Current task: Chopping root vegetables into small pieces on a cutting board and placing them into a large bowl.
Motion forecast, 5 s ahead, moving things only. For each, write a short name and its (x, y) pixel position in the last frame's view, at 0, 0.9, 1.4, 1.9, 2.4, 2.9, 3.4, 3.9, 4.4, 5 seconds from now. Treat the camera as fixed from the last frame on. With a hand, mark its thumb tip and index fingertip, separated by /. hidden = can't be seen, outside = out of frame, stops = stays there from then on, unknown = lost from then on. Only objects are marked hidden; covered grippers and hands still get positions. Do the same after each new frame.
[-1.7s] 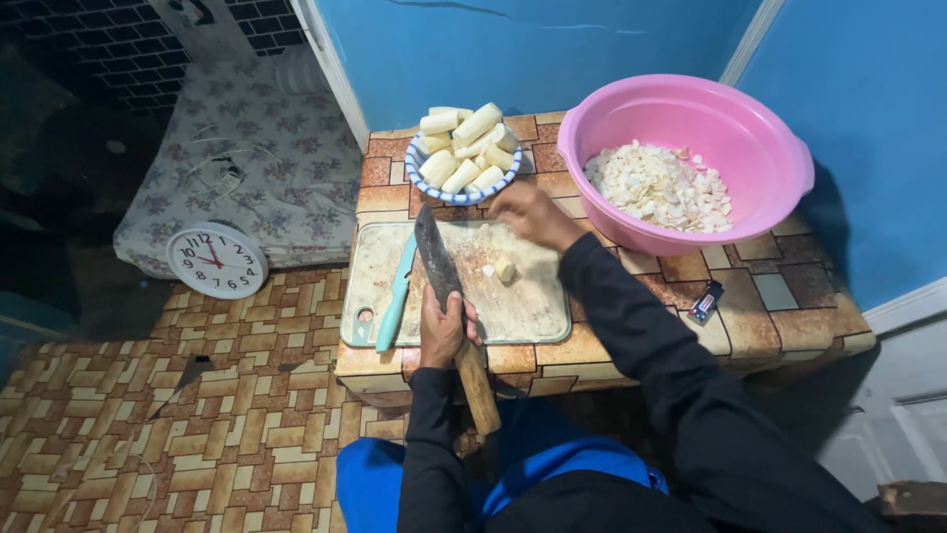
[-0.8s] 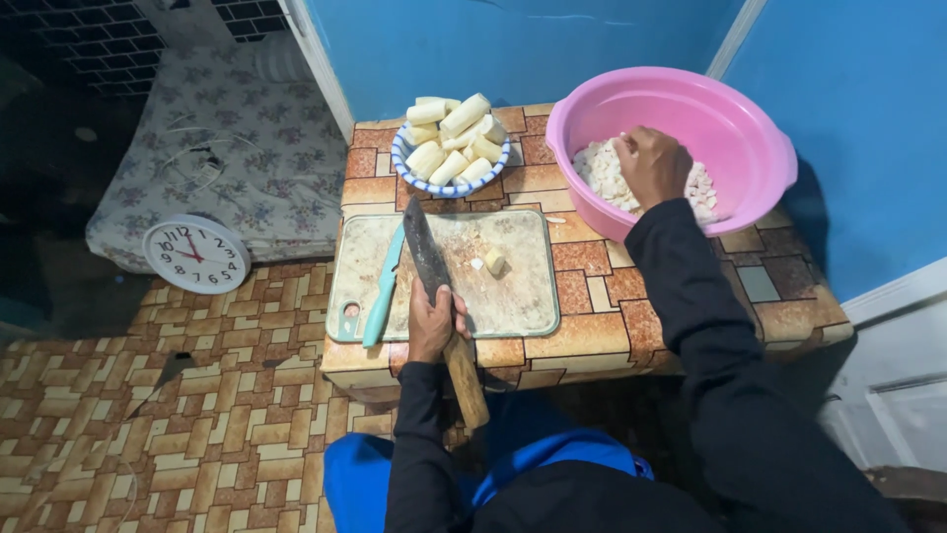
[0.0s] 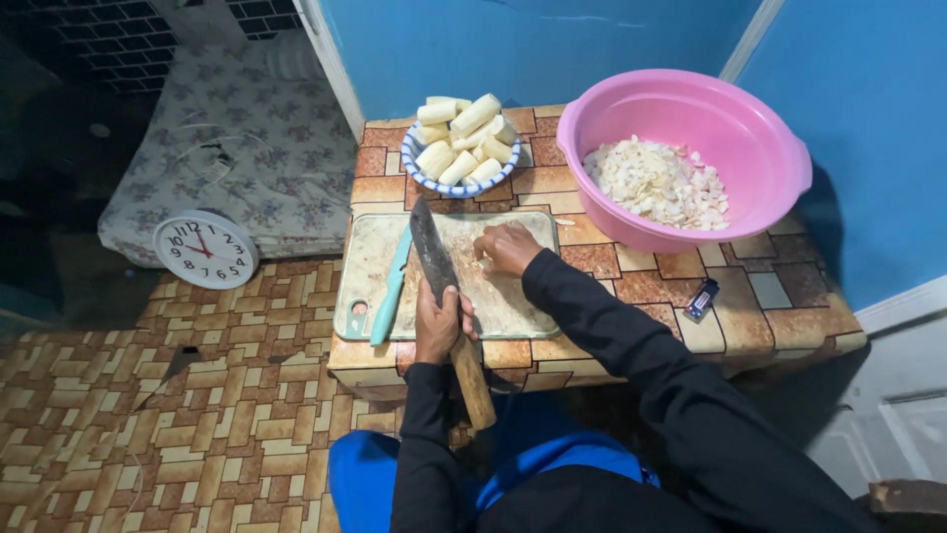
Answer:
large knife with wooden handle: (447, 302) (446, 304) (447, 300) (447, 303) (446, 300) (449, 305) (473, 324) (484, 338) (491, 338) (492, 312)
peeled cassava chunk: (512, 257) (512, 257) (512, 257) (512, 257) (512, 257) (512, 257) (501, 249) (491, 244) stops
small white cassava slice: (482, 262) hidden hidden (640, 138) hidden hidden hidden hidden hidden hidden
left hand: (450, 284)/(450, 282) (448, 284)/(448, 284) (452, 282)/(451, 284) (450, 282)/(448, 283) (449, 281)/(448, 284) (451, 287)/(448, 287) (477, 309)/(468, 305) (495, 331)/(483, 316) (501, 333)/(491, 315) (496, 287)/(491, 283)
right hand: (485, 271)/(483, 258) (484, 244)/(484, 238) (489, 240)/(485, 240) (632, 147)/(648, 120) (661, 166)/(657, 150) (521, 260)/(536, 227) (499, 255)/(498, 233) (491, 251)/(492, 232) stops

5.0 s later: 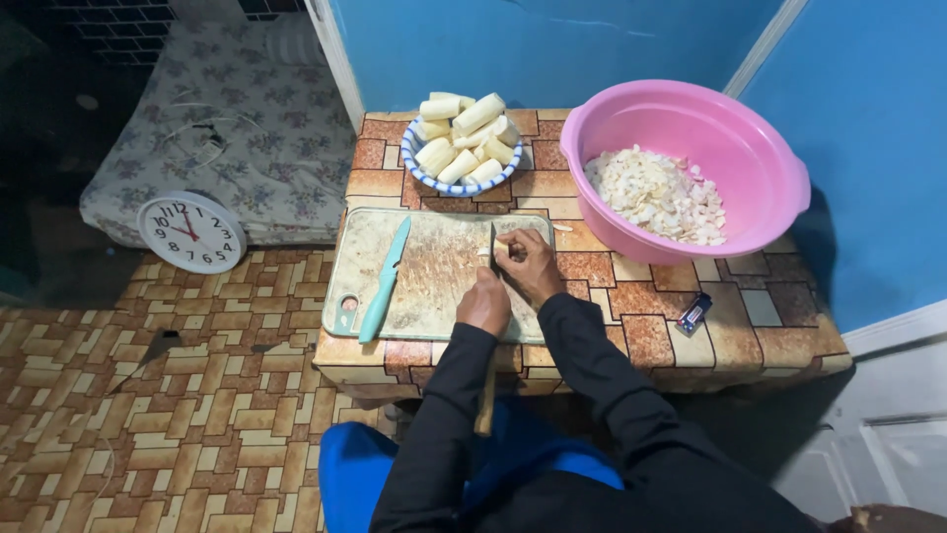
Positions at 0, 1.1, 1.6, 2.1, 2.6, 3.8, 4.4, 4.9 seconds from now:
large knife with wooden handle: (490, 315) (487, 328) (484, 335) (481, 346) (486, 338) (486, 344) (478, 331) (484, 333)
left hand: (494, 291)/(490, 287) (496, 315)/(488, 303) (490, 313)/(486, 309) (499, 342)/(488, 322) (501, 332)/(490, 313) (494, 332)/(490, 321) (487, 320)/(480, 306) (489, 319)/(487, 310)

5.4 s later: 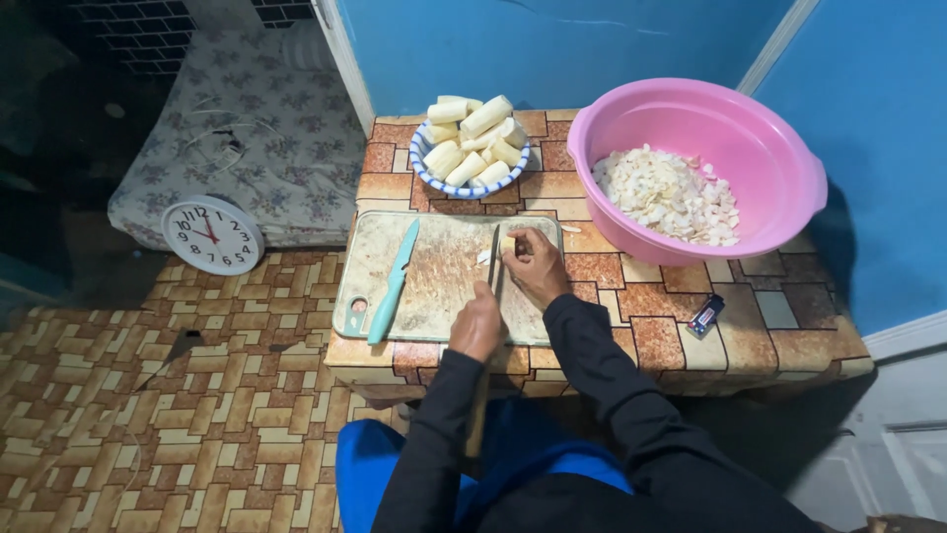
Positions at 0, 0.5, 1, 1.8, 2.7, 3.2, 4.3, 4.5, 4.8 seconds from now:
left hand: (493, 315)/(489, 302) (492, 332)/(491, 323) (502, 299)/(496, 295) (491, 323)/(490, 313) (493, 313)/(481, 296) (492, 316)/(490, 310) (498, 331)/(490, 318) (496, 320)/(493, 312) (495, 299)/(494, 299)

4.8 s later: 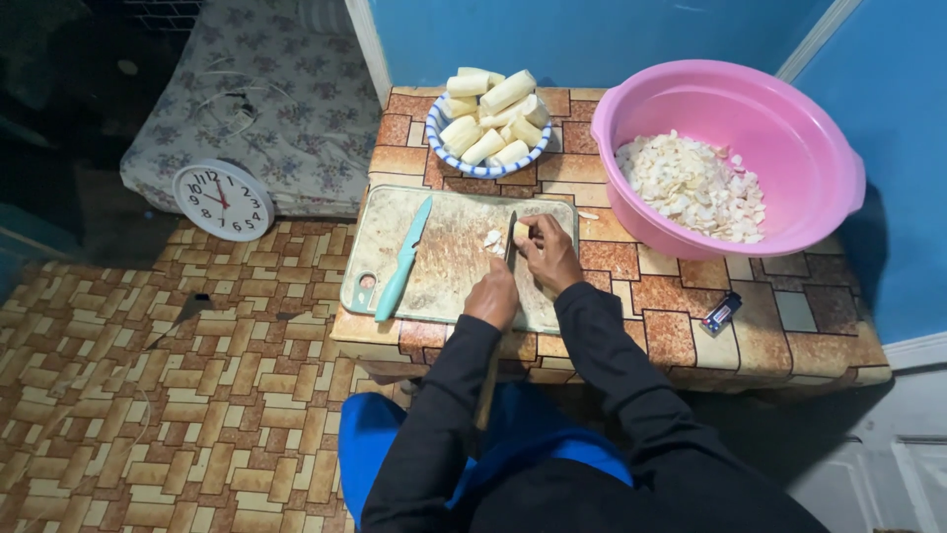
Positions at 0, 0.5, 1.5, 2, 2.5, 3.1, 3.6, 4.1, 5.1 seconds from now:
large knife with wooden handle: (499, 306) (490, 318) (504, 294) (492, 322) (499, 315) (487, 325) (500, 331) (504, 317) (497, 321)
left hand: (505, 282)/(503, 281) (497, 303)/(493, 295) (509, 271)/(507, 268) (501, 309)/(494, 295) (512, 305)/(504, 289) (497, 322)/(487, 303) (509, 323)/(503, 309) (509, 293)/(504, 292) (506, 313)/(500, 296)

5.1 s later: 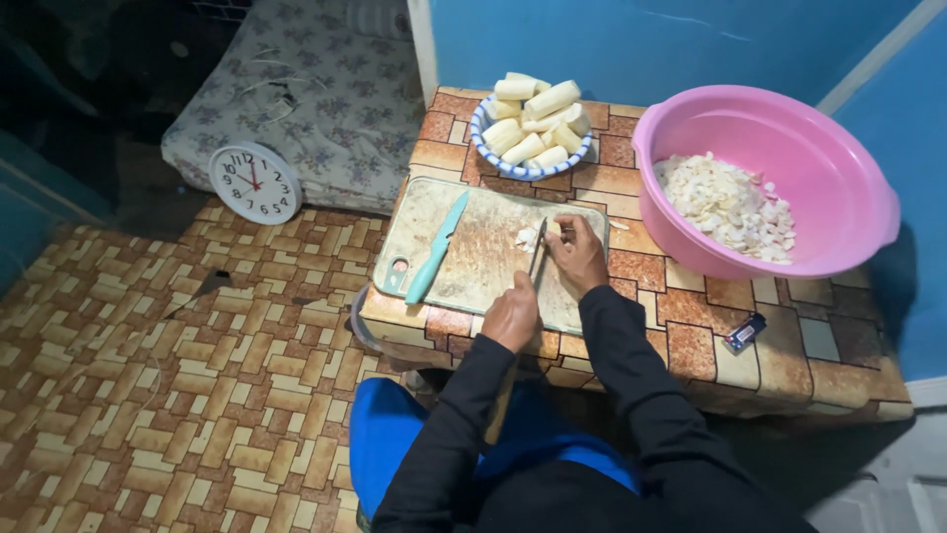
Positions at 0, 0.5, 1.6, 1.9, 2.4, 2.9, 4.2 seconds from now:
large knife with wooden handle: (521, 317) (521, 310) (521, 318) (524, 312) (520, 299) (523, 321) (498, 318)
peeled cassava chunk: (555, 228) (553, 226) (555, 230) (552, 232) (554, 233) (557, 232) (574, 246)
left hand: (531, 310)/(526, 293) (532, 293)/(528, 286) (535, 317)/(526, 295) (538, 301)/(530, 286) (534, 295)/(524, 276) (537, 322)/(529, 300) (513, 298)/(514, 299)
right hand: (547, 235)/(557, 220) (549, 234)/(555, 222) (548, 238)/(556, 223) (548, 238)/(557, 226) (550, 238)/(562, 224) (549, 240)/(559, 225) (557, 244)/(562, 239)

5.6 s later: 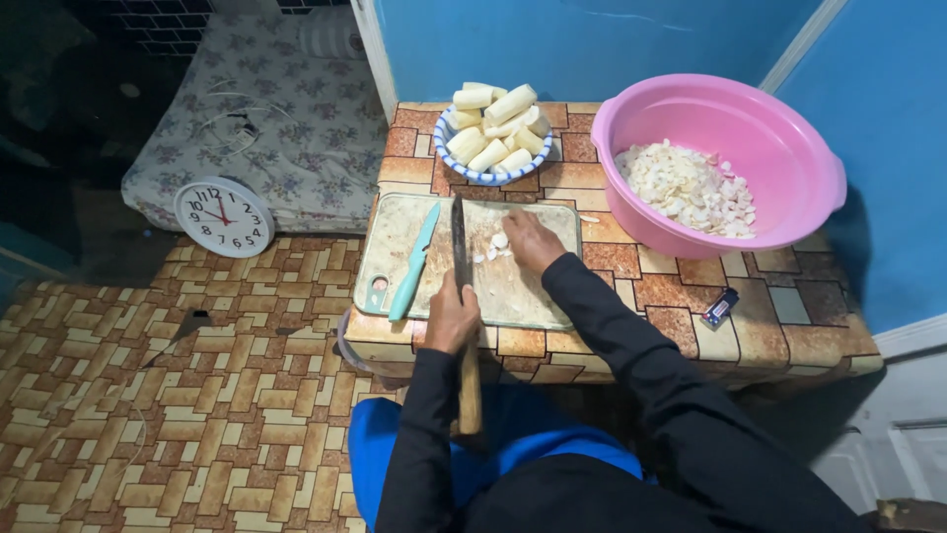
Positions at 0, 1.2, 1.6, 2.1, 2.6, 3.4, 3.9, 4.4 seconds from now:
handful of thin cassava slices: (499, 244) (487, 256) (489, 260) (681, 135) hidden hidden hidden hidden
right hand: (513, 240)/(506, 231) (482, 272)/(474, 261) (489, 264)/(485, 259) (687, 138)/(684, 128) (559, 213)/(563, 208) (508, 261)/(511, 262) (489, 267)/(488, 260) (495, 255)/(493, 246)

